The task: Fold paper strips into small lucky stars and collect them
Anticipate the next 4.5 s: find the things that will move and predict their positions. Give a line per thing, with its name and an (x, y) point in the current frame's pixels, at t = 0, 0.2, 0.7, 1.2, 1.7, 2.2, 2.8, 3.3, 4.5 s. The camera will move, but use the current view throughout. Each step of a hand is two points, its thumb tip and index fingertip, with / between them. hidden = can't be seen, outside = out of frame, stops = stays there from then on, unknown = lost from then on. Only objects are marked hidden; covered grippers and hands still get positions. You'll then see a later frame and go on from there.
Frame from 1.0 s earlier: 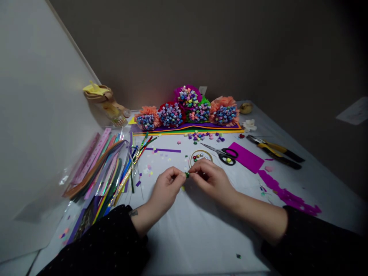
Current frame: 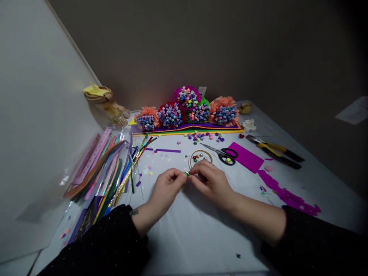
left hand: (186, 174)/(184, 181) (185, 173)/(183, 180) (188, 176)/(185, 182) (187, 174)/(186, 181) (185, 175)/(183, 182) (185, 175)/(183, 183) (186, 175)/(183, 182) (185, 175)/(186, 176) (185, 176)/(188, 171)
right hand: (192, 176)/(191, 177) (192, 174)/(191, 176) (192, 177)/(192, 179) (191, 177)/(193, 179) (195, 170)/(201, 175) (193, 171)/(204, 177) (196, 170)/(201, 176) (193, 174)/(195, 179) (193, 174)/(191, 176)

